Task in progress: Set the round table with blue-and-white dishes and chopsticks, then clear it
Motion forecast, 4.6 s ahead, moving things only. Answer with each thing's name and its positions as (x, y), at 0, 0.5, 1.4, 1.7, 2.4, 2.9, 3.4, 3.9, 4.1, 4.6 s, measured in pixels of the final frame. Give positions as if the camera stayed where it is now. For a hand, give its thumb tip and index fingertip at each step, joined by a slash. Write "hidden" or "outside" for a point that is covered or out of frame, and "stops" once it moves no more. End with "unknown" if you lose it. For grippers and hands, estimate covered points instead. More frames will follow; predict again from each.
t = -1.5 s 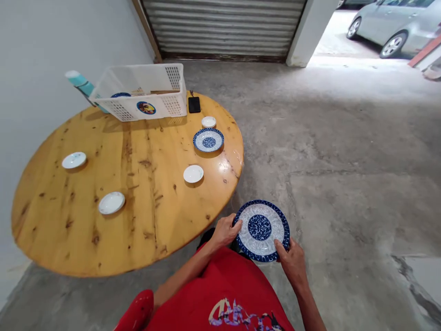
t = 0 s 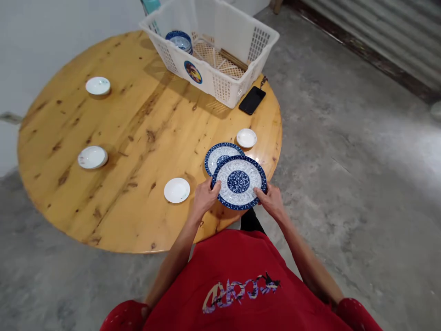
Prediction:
blue-and-white patterned plate: (238, 182) (227, 161) (223, 162) (224, 161) (224, 160) (240, 170) (256, 176) (289, 143) (306, 125) (301, 65)
left hand: (218, 182)/(214, 190) (211, 166)/(210, 175) (207, 165)/(202, 175) (208, 164)/(202, 174) (214, 162)/(212, 165) (231, 171)/(226, 174) (246, 174)/(239, 177) (279, 139)/(272, 146) (296, 124)/(288, 132) (288, 67)/(280, 85)
right hand: (255, 188)/(258, 192) (243, 160)/(245, 162) (239, 158)/(243, 158) (240, 157)/(244, 156) (237, 158)/(237, 158) (255, 166)/(256, 166) (276, 174)/(274, 176) (307, 140)/(303, 144) (323, 119)/(319, 125) (319, 56)/(318, 65)

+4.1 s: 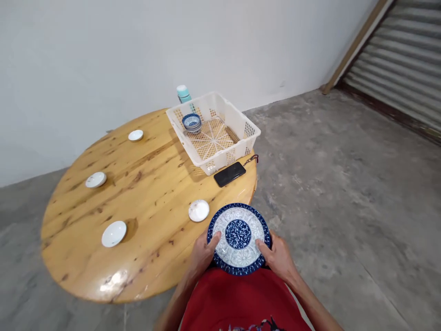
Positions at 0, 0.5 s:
blue-and-white patterned plate: (238, 236) (233, 179)
left hand: (220, 232)/(222, 232) (212, 179)/(214, 187)
right hand: (258, 240)/(260, 241) (251, 178)/(257, 182)

